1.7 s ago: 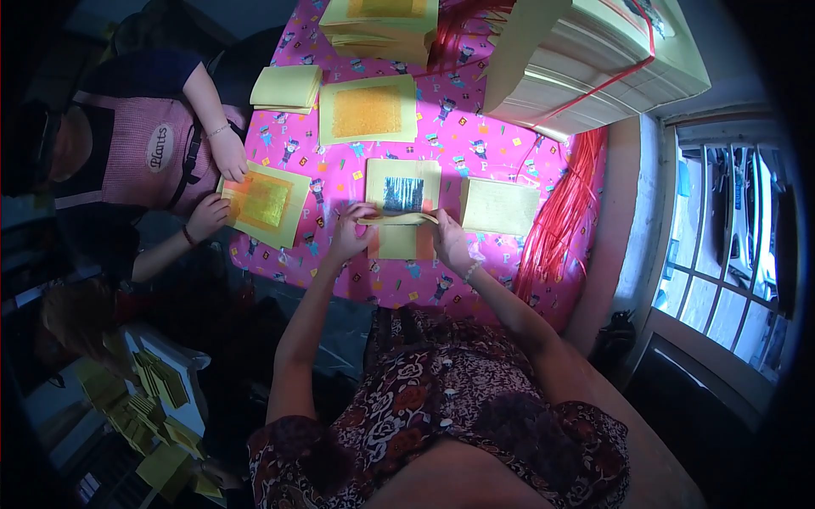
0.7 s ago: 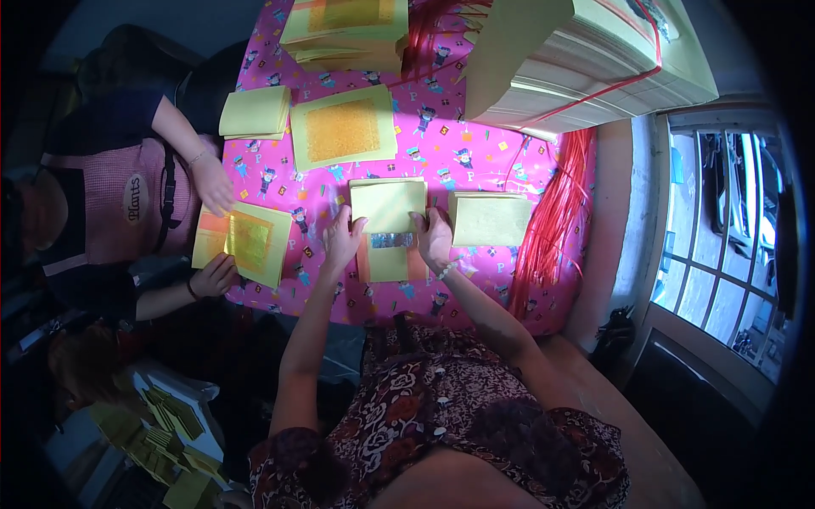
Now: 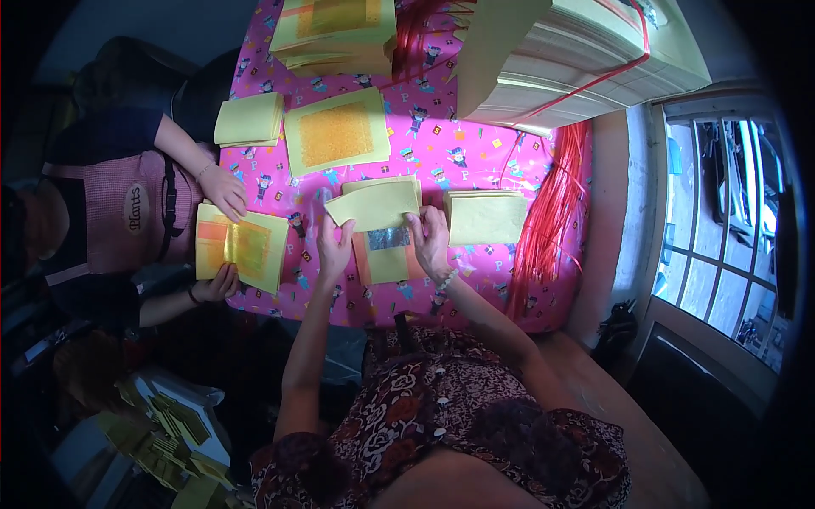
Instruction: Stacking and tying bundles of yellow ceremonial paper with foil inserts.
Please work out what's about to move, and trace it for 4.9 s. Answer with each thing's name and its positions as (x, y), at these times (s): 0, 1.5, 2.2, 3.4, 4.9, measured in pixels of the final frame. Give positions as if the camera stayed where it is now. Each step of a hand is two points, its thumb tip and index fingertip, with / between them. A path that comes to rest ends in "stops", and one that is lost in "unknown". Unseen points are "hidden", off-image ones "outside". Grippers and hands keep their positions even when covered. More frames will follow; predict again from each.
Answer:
yellow paper sheaf with silver foil: (374, 206) (380, 216) (380, 223) (389, 246) (385, 234)
left hand: (351, 219)/(343, 211) (359, 232)/(348, 223) (353, 230)/(346, 220) (369, 264)/(364, 254) (367, 252)/(348, 248)
right hand: (410, 216)/(416, 216) (413, 224)/(418, 215) (417, 222)/(416, 212) (415, 254)/(420, 246) (410, 238)/(423, 240)

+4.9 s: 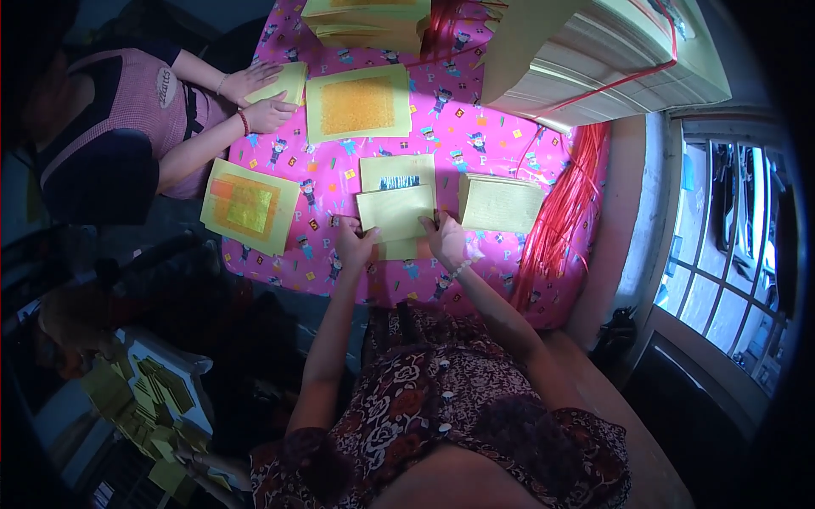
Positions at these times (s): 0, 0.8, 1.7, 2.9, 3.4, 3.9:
yellow paper sheaf with silver foil: (396, 213) (395, 209) (395, 208) (393, 209) (395, 208) (444, 207)
left hand: (376, 229)/(357, 223) (396, 233)/(380, 221) (397, 233)/(382, 224) (375, 237)/(356, 232) (367, 227)/(355, 224) (403, 227)/(404, 209)
right hand: (421, 219)/(434, 222) (421, 216)/(433, 217) (408, 237)/(413, 233) (390, 238)/(410, 222) (392, 239)/(411, 220) (478, 228)/(487, 211)

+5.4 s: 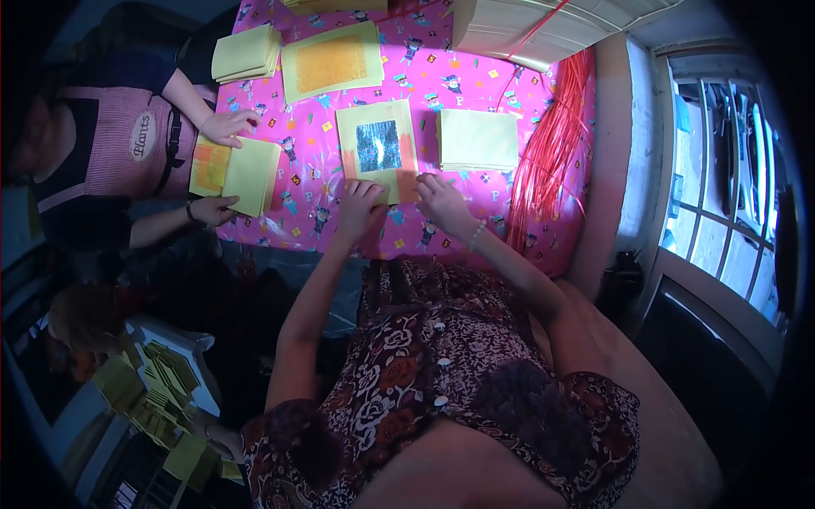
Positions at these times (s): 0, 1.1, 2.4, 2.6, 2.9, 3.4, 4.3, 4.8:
left hand: (385, 207)/(383, 188) (384, 199)/(381, 194) (351, 163)/(349, 155) (354, 154)/(346, 149) (354, 148)/(345, 146) (355, 147)/(343, 153) (355, 146)/(343, 148) (348, 145)/(337, 138)
right hand: (420, 201)/(419, 188) (413, 195)/(411, 192) (409, 169)/(413, 156) (409, 156)/(417, 154) (406, 147)/(416, 149) stops

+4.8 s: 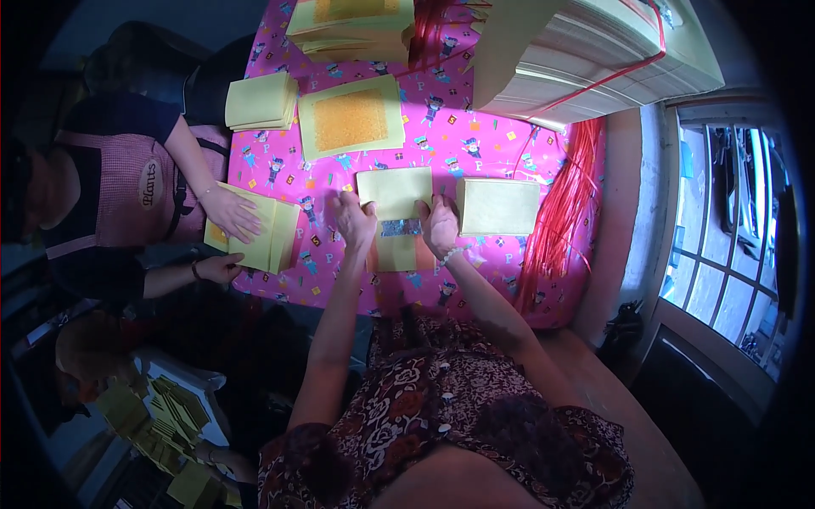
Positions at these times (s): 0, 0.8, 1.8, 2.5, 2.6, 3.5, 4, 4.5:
yellow paper sheaf with silver foil: (395, 193) (393, 190) (393, 189) (394, 192) (395, 193) (394, 193) (395, 189) (415, 196)
left hand: (365, 203)/(354, 196) (396, 206)/(378, 200) (394, 211)/(380, 201) (375, 217)/(366, 202) (373, 218)/(365, 203) (367, 216)/(351, 216) (365, 207)/(360, 213) (370, 212)/(372, 199)
right hand: (421, 202)/(433, 203) (419, 207)/(433, 201) (405, 217)/(409, 210) (402, 214)/(411, 207) (403, 214)/(412, 208) (390, 216)/(400, 200) (393, 222)/(398, 204) (446, 200)/(459, 184)

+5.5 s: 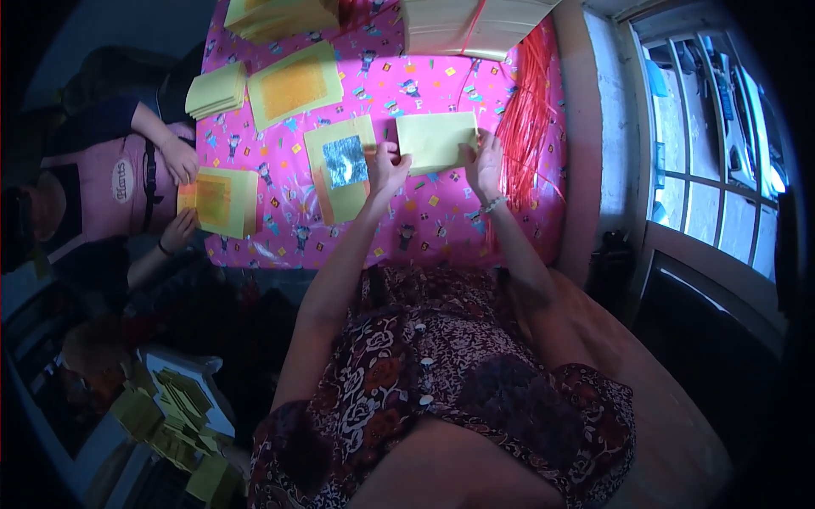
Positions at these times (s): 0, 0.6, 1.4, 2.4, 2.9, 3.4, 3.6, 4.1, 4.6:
yellow paper sheaf with silver foil: (343, 168) (343, 168) (326, 165) (327, 177) (327, 167) stops
left hand: (410, 156)/(394, 149) (353, 224)/(344, 204) (348, 208)/(343, 206) (332, 208)/(330, 200) (330, 195)/(323, 199) (332, 198)/(323, 206) (333, 196)/(321, 205) (333, 195)/(325, 202) (331, 194)/(326, 189)
right hand: (467, 146)/(482, 129) (390, 215)/(387, 200) (386, 201)/(388, 192) (388, 198)/(384, 186) (382, 187)/(393, 186) stops

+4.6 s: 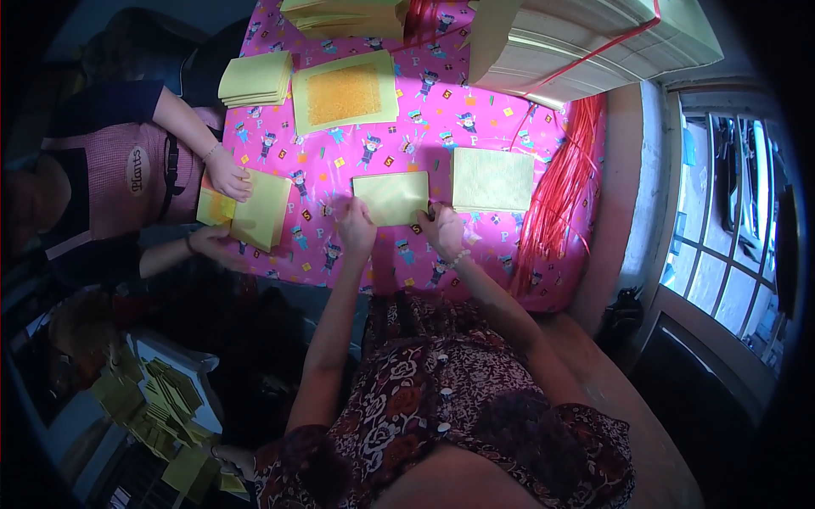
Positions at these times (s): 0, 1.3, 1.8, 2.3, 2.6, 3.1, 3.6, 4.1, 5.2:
yellow paper sheaf with silver foil: (391, 199) (393, 193) (392, 197) (393, 194) (392, 197) (394, 191) (384, 193) (373, 196) (484, 169)
left hand: (364, 213)/(360, 207) (393, 216)/(373, 208) (385, 217)/(371, 214) (376, 221)/(368, 218) (361, 222)/(355, 221) (361, 216)/(354, 214) (360, 209)/(349, 209) (346, 216)/(348, 206) (458, 174)/(444, 172)
right hand: (418, 213)/(430, 217) (405, 228)/(404, 219) (401, 228)/(405, 220) (391, 222)/(406, 218) (387, 225)/(403, 218) (403, 217)/(413, 213) (398, 217)/(407, 211) (418, 214)/(428, 206) (514, 183)/(516, 182)

